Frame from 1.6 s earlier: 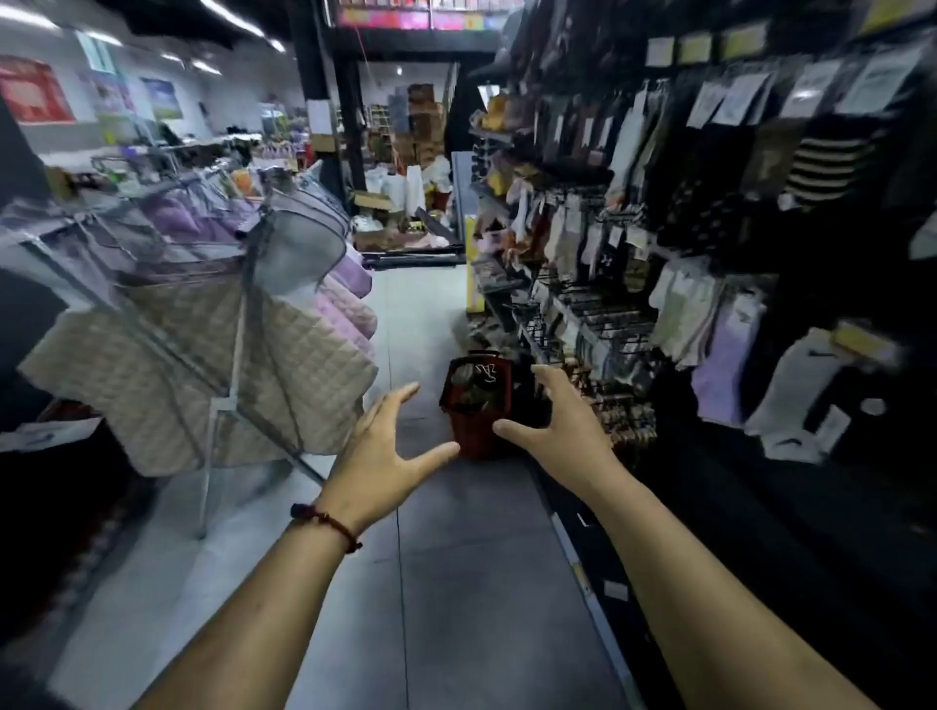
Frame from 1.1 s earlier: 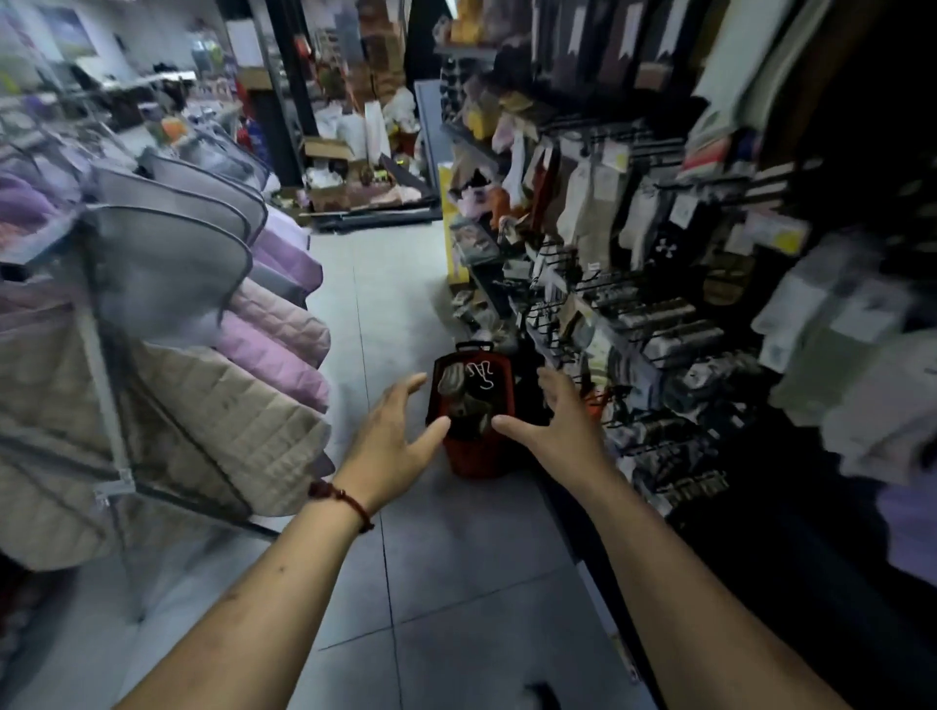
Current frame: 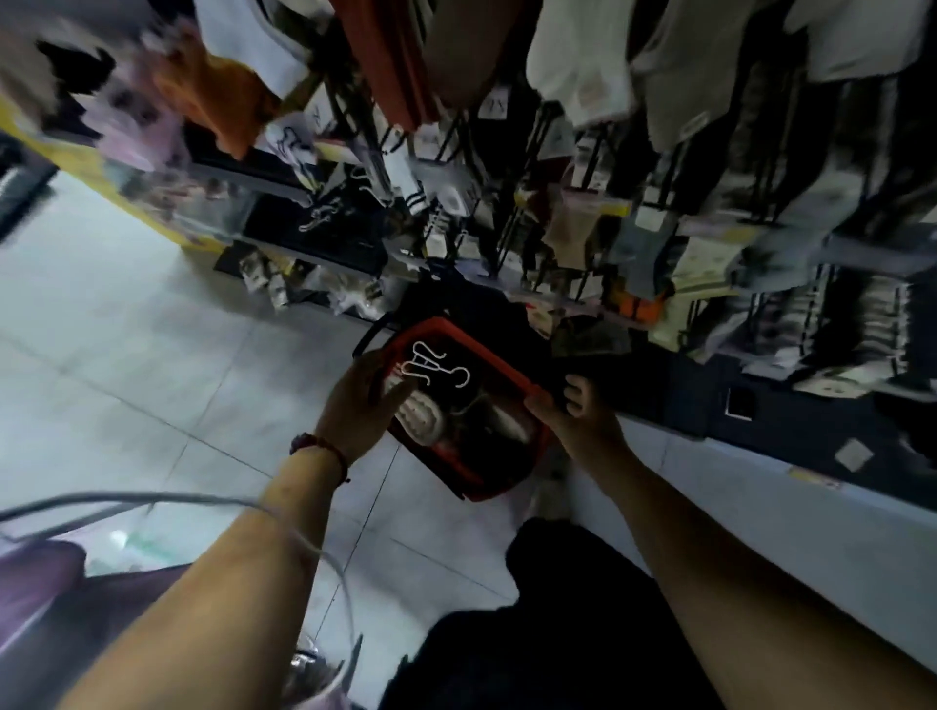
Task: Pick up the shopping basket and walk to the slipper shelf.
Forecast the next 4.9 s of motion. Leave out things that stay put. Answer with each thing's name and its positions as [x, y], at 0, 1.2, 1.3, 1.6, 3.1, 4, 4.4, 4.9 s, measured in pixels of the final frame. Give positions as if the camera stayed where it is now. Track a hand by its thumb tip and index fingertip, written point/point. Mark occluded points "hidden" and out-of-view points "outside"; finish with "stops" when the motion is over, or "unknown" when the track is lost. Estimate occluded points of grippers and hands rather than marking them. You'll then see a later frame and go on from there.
red shopping basket: [460, 410] [460, 410] [460, 410] [457, 410] outside hidden hidden hidden
beige clog slipper with charms: [416, 411] [416, 411] [416, 411] [416, 411] outside hidden hidden hidden

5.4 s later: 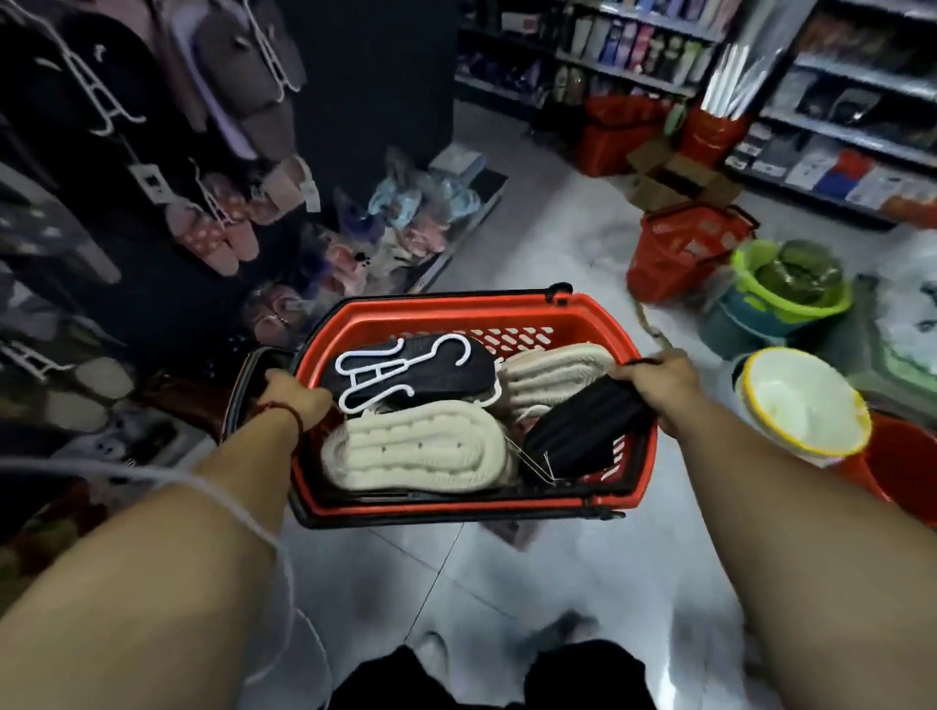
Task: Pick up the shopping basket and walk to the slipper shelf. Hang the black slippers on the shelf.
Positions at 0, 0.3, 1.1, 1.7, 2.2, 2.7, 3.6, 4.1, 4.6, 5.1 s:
red shopping basket: [471, 410] [478, 323] [382, 302] [379, 357] [394, 364] stops
white plastic slipper hanger: [398, 367] [391, 327] [335, 333] [324, 380] [333, 379] [326, 380] [283, 373] [271, 369] [285, 340] [300, 334]
black slipper: [419, 370] [417, 323] [350, 320] [342, 370] [354, 368] [354, 366] [342, 361] [347, 342] [359, 329] [362, 332]
black slipper: [589, 426] [565, 300] [428, 266] [413, 330] [432, 334] [423, 329] stops
beige clog slipper with charms: [416, 448] [449, 373] [378, 341] [375, 385] stops
left hand: [326, 400]/[277, 383] [340, 377]/[301, 380] [306, 351]/[290, 368] [326, 399]/[311, 417] [359, 413]/[338, 417] [342, 391]/[328, 382] [311, 386]/[305, 387] [312, 375]/[311, 376] [327, 353]/[320, 345] [335, 344]/[335, 342]
right hand: [602, 370]/[630, 370] [555, 262]/[576, 253] [431, 260]/[444, 247] [402, 318]/[402, 310] [409, 326]/[408, 309] [379, 347]/[368, 340] [348, 348]/[341, 344] [349, 310]/[352, 311] [335, 298]/[331, 299] [341, 300]/[339, 301]

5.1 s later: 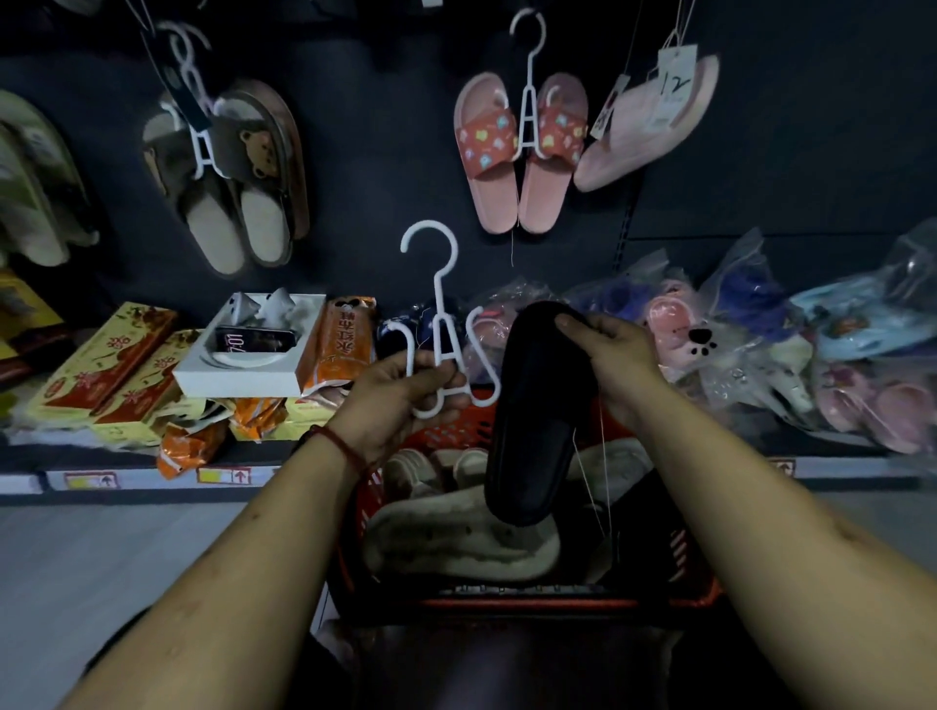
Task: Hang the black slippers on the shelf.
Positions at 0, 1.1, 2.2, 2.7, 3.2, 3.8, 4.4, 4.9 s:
white plastic slipper hanger: [442, 322] [489, 360] [444, 313] [419, 289] [419, 298] [496, 334] [529, 322] [520, 354]
black slipper: [539, 410] [542, 420] [498, 348] [493, 313] [492, 327] [544, 382] [561, 366] [561, 412]
black slipper: [644, 524] [644, 524] [639, 420] [533, 447] [479, 476] [479, 476] [477, 463] [478, 474]
left hand: [450, 372]/[456, 370] [486, 397]/[489, 407] [458, 347]/[466, 356] [441, 326]/[457, 331] [435, 336]/[450, 341] [496, 377]/[505, 391] [466, 411]/[465, 412] [435, 439]/[422, 429]
right hand: [558, 320]/[557, 325] [570, 326]/[557, 329] [639, 410]/[648, 409] [539, 438]/[531, 422] [547, 436]/[538, 431] [520, 339]/[531, 310] [539, 331]/[548, 328] [526, 346]/[540, 355]

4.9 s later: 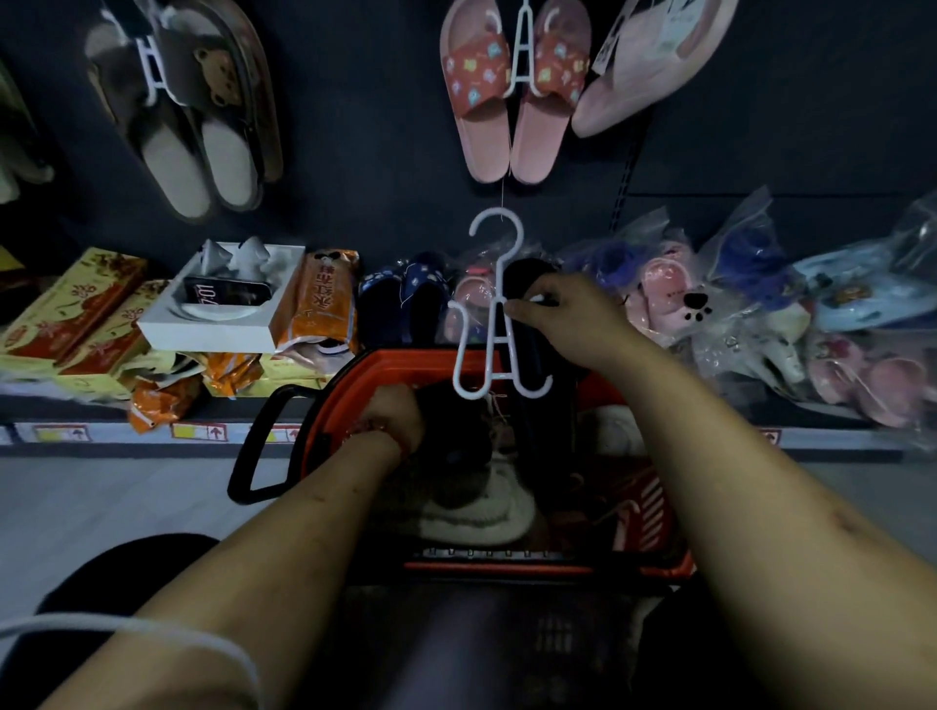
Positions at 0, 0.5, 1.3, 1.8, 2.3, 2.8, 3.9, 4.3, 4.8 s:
white plastic slipper hanger: [499, 310] [493, 357] [454, 327] [378, 314] [270, 321] [333, 295] [500, 31] outside outside
black slipper: [539, 373] [542, 416] [505, 394] [430, 385] [337, 380] [388, 353] [542, 138] outside outside
black slipper: [454, 436] [439, 378] [367, 419] [281, 416] [195, 424] [273, 373] [404, 109] outside outside
left hand: [410, 400]/[399, 388] [404, 359]/[393, 349] [348, 435]/[342, 391] [268, 428]/[235, 327] [178, 435]/[134, 350] [235, 407]/[231, 343] [447, 97]/[432, 72] outside outside
right hand: [505, 302]/[521, 313] [495, 343]/[515, 358] [459, 319]/[483, 325] [384, 306]/[407, 312] [273, 311]/[303, 316] [335, 283]/[359, 288] [521, 20]/[532, 34] outside outside

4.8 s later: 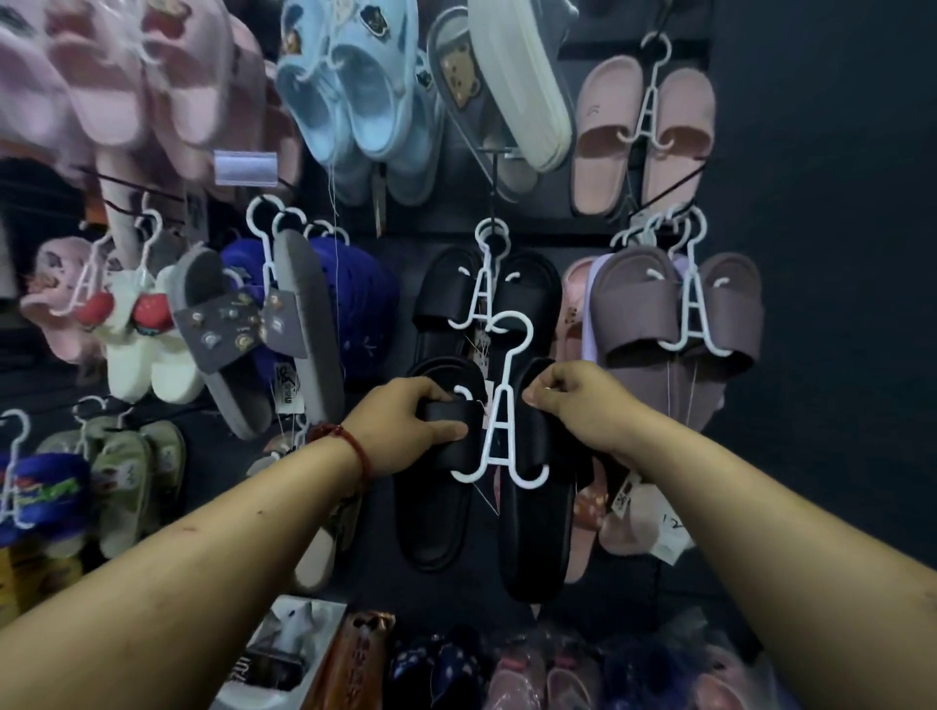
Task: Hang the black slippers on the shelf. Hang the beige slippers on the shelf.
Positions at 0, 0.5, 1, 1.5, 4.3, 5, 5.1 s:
white plastic slipper hanger: [502, 404] [496, 334] [495, 254] [487, 281] hidden hidden hidden
black slipper: [537, 480] [536, 406] [532, 318] [531, 334] hidden hidden hidden
black slipper: [438, 463] [436, 398] [438, 314] [447, 332] hidden hidden hidden
left hand: [466, 428]/[454, 408] [462, 362]/[446, 348] [467, 272]/[453, 263] [467, 297]/[448, 278] outside outside outside
right hand: [520, 390]/[529, 402] [516, 320]/[521, 328] [508, 245]/[518, 256] [497, 273]/[509, 277] outside outside outside

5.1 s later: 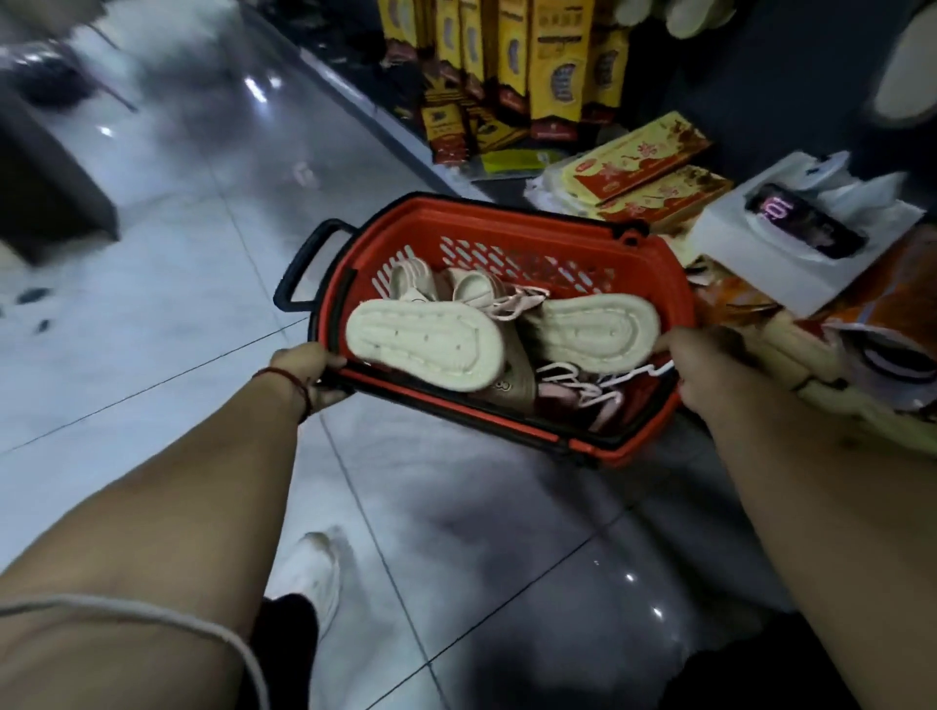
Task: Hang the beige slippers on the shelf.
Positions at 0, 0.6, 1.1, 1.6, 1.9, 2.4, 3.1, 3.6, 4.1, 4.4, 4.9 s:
red shopping basket: [501, 329] [293, 399] [291, 392] [307, 388] stops
beige clog slipper with charms: [425, 344] [230, 433] [237, 415] [252, 394] [218, 358] [141, 337] [107, 342] [100, 274] [118, 229] [176, 263] [204, 348]
white plastic slipper hanger: hidden hidden hidden hidden hidden [242, 319] [257, 300] [336, 278] [279, 270] [217, 299] [204, 299]
left hand: [339, 369]/[331, 354] [147, 530]/[137, 543] [210, 452]/[199, 409] [237, 462]/[203, 373] [192, 411]/[181, 368] [184, 390]/[124, 373] [106, 396]/[90, 386] [112, 352]/[92, 315] [143, 321]/[110, 268] [191, 337]/[115, 267] [190, 346]/[197, 287]
right hand: [650, 350]/[651, 346] [453, 391]/[454, 378] [441, 393]/[457, 382] [344, 404]/[337, 372] [304, 393]/[311, 346] [280, 366]/[284, 342] [250, 331]/[222, 315] [313, 279]/[318, 295] [273, 279]/[230, 266] [226, 293]/[158, 279] [224, 280]/[160, 253]

